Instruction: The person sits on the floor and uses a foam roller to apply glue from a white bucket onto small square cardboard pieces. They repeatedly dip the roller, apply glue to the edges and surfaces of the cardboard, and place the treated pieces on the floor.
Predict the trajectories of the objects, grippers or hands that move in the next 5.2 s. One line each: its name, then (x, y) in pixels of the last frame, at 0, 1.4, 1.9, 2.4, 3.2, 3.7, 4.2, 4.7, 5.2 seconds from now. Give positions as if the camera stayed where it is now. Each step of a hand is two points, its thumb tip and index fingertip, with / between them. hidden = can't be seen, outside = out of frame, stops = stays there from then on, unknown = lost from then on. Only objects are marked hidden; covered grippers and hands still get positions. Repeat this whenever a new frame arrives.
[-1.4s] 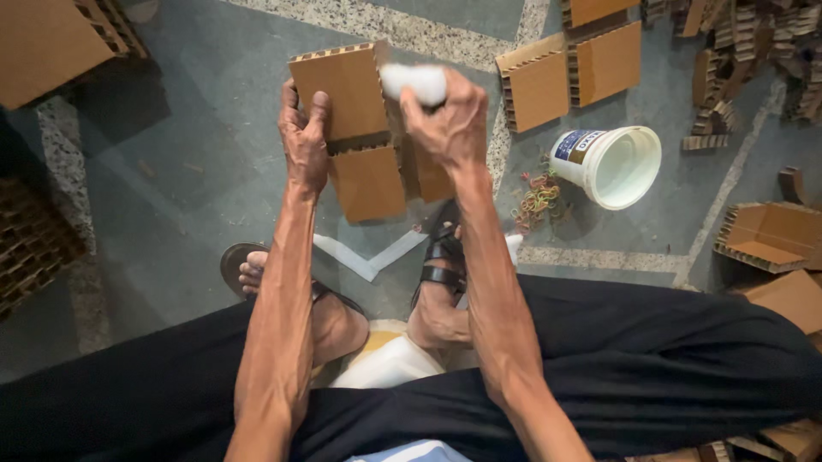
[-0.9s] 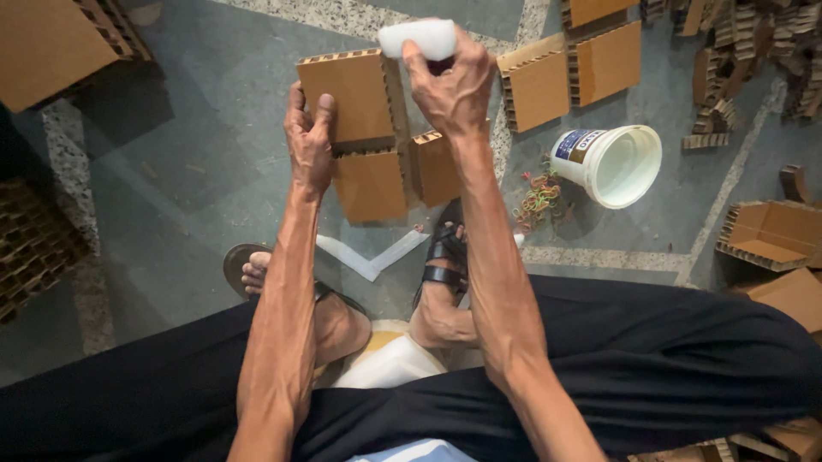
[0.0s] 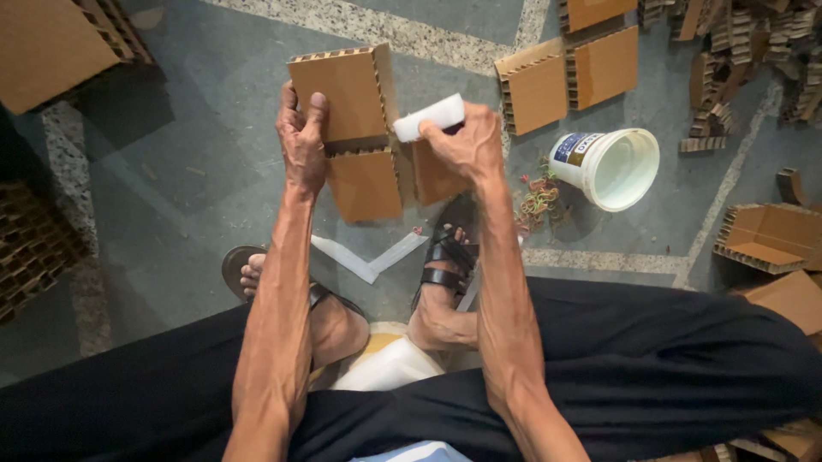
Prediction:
white foam roller: (429, 118) (407, 55) (413, 45) (418, 94) (441, 58) (436, 59) (419, 131) (427, 69) (547, 84)
three-panel honeycomb cardboard piece: (369, 136) (370, 139) (372, 142) (364, 135) (377, 146) (376, 145) (362, 138) (362, 134) (340, 94)
left hand: (320, 93)/(319, 78) (322, 98)/(319, 80) (323, 97)/(323, 81) (307, 95)/(306, 79) (328, 99)/(332, 84) (326, 99)/(330, 85) (314, 94)/(315, 77) (295, 87)/(303, 68) (241, 78)/(262, 56)
right hand: (425, 122)/(432, 112) (397, 60)/(414, 49) (408, 52)/(412, 40) (416, 100)/(422, 89) (428, 63)/(449, 50) (430, 75)/(439, 71) (416, 138)/(421, 127) (425, 85)/(433, 71) (538, 98)/(555, 68)

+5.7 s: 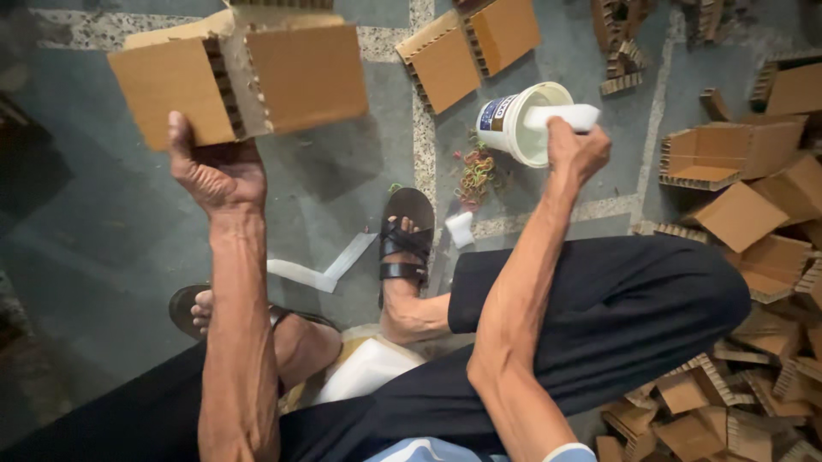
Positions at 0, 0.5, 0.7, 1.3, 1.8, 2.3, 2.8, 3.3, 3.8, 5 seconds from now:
white foam roller: (563, 118) (588, 122) (559, 140) (359, 88) (325, 7) (358, 72) (348, 117) (339, 138) (388, 114) (577, 122)
three-panel honeycomb cardboard piece: (242, 74) (244, 63) (258, 68) (286, 74) (277, 81) (278, 78) (279, 83) (270, 76) (238, 52) (255, 94)
left hand: (170, 118)/(185, 89) (167, 110)/(187, 82) (175, 117)/(208, 82) (237, 118)/(241, 91) (255, 122)/(257, 101) (238, 123)/(249, 101) (228, 123)/(245, 101) (220, 114)/(241, 94) (190, 90)/(200, 61) (242, 161)/(223, 178)
right hand: (557, 120)/(574, 119) (586, 122)/(591, 127) (573, 129)/(569, 137) (351, 96)/(365, 72) (317, 12)/(336, 1) (357, 82)/(365, 71) (351, 122)/(354, 110) (338, 137)/(345, 126) (382, 119)/(394, 107) (575, 116)/(582, 126)

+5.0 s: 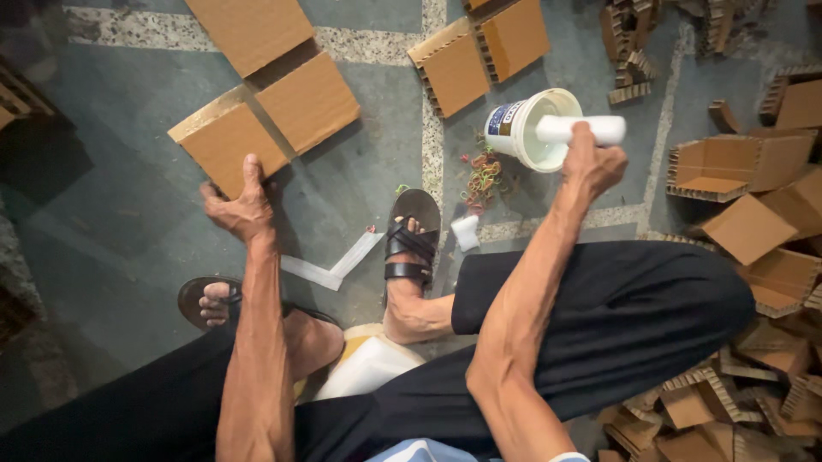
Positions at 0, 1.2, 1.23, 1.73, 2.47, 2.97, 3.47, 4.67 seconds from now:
white foam roller: (581, 130) (300, 119) (296, 114) (318, 139) (273, 67) outside (286, 72) (331, 117)
three-panel honeycomb cardboard piece: (266, 90) (278, 101) (276, 100) (276, 100) (281, 107) (274, 111) (279, 114) (280, 114)
left hand: (249, 155)/(230, 170) (274, 155)/(253, 172) (274, 155)/(253, 171) (271, 152)/(251, 171) (283, 166)/(260, 175) (276, 163)/(255, 171) (274, 166)/(247, 169) (214, 105)/(182, 61)
right hand: (579, 123)/(586, 133) (292, 123)/(302, 107) (287, 117)/(297, 101) (307, 143)/(318, 138) (266, 69)/(274, 66) outside (283, 71)/(286, 66) (329, 123)/(335, 118)

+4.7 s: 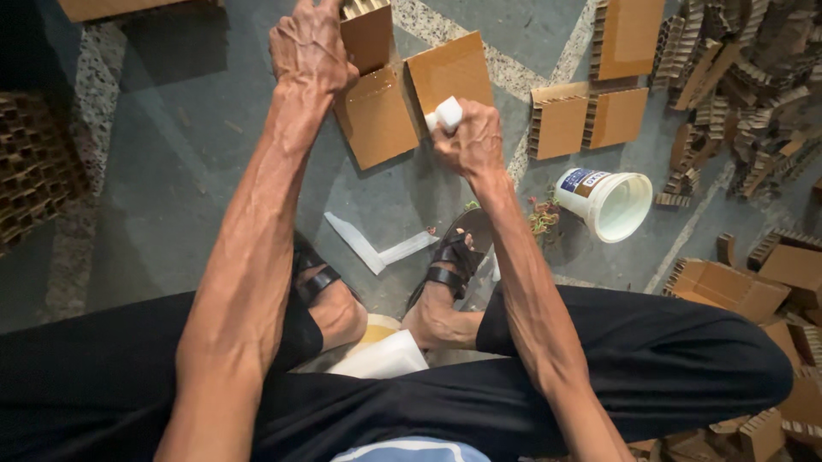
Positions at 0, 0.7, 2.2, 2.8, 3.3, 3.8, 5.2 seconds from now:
white foam roller: (446, 115) (434, 68) (410, 71) (354, 101) (439, 62) (460, 107) (534, 134)
three-panel honeycomb cardboard piece: (396, 92) (387, 90) (379, 92) (380, 73) (381, 92) (389, 88) (488, 4)
left hand: (340, 56)/(335, 4) (336, 57)/(332, 11) (336, 48)/(335, 1) (336, 50)/(330, 4) (338, 50)/(329, 6) (342, 52)/(329, 7) outside
right hand: (441, 120)/(447, 118) (430, 71)/(435, 70) (401, 77)/(405, 69) (345, 111)/(356, 106) (431, 64)/(438, 55) (454, 111)/(461, 102) (517, 130)/(525, 131)

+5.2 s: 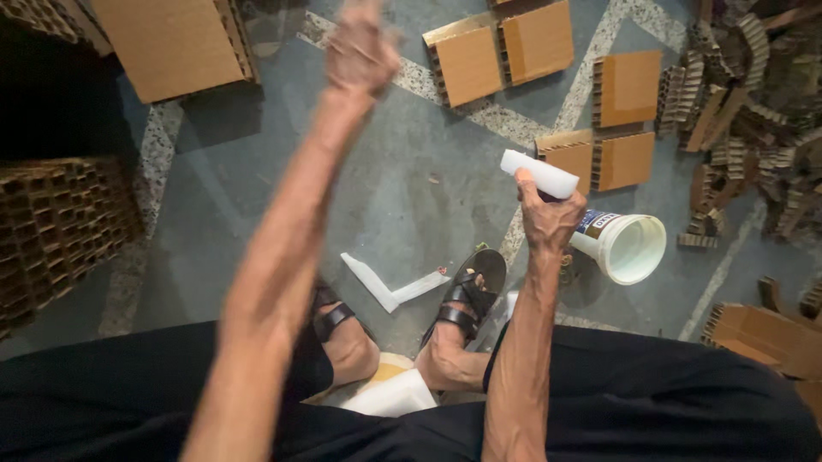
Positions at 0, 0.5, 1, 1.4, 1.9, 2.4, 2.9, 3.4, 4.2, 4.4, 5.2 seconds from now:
white foam roller: (539, 175) (549, 186) (666, 228) (633, 224) (634, 236) (451, 174) (446, 203) (439, 170) (441, 198) (433, 160) (425, 113)
three-panel honeycomb cardboard piece: (173, 46) (173, 46) (316, 41) (337, 138) (361, 137) (383, 144) (384, 146) (384, 149) (378, 147) (382, 153) (382, 160)
right hand: (523, 171)/(532, 172) (533, 186)/(550, 178) (651, 222)/(657, 227) (623, 223)/(633, 228) (644, 229)/(632, 240) (450, 181)/(454, 170) (446, 204)/(456, 202) (441, 178)/(444, 176) (437, 200)/(448, 198) (434, 164)/(434, 159) (422, 126)/(421, 120)

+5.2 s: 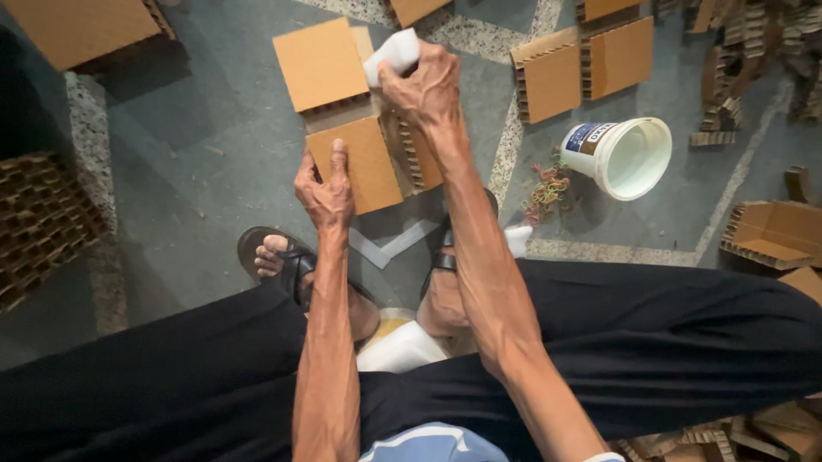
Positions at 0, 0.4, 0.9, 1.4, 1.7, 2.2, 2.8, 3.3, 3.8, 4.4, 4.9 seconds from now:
white foam roller: (392, 56) (465, 125) (667, 151) (663, 150) (649, 158) (443, 111) (428, 84) (421, 38) (441, 35) (434, 32) (442, 29)
three-panel honeycomb cardboard piece: (357, 118) (370, 117) (381, 111) (387, 115) (395, 122) (391, 130) (392, 136) (399, 139) stops
left hand: (338, 144)/(327, 136) (348, 145)/(329, 138) (327, 96)/(278, 18) (338, 104)/(285, 66) (341, 85)/(329, 78) (348, 95)/(344, 86) (355, 101)/(351, 90) stops
right hand: (391, 72)/(390, 66) (465, 137)/(470, 137) (659, 147)/(675, 149) (659, 146)/(658, 155) (658, 145)/(645, 155) (437, 118)/(447, 96) (424, 91)/(432, 73) (417, 48)/(426, 32) (439, 55)/(443, 39) (436, 52)/(440, 31) (441, 52)/(443, 39)

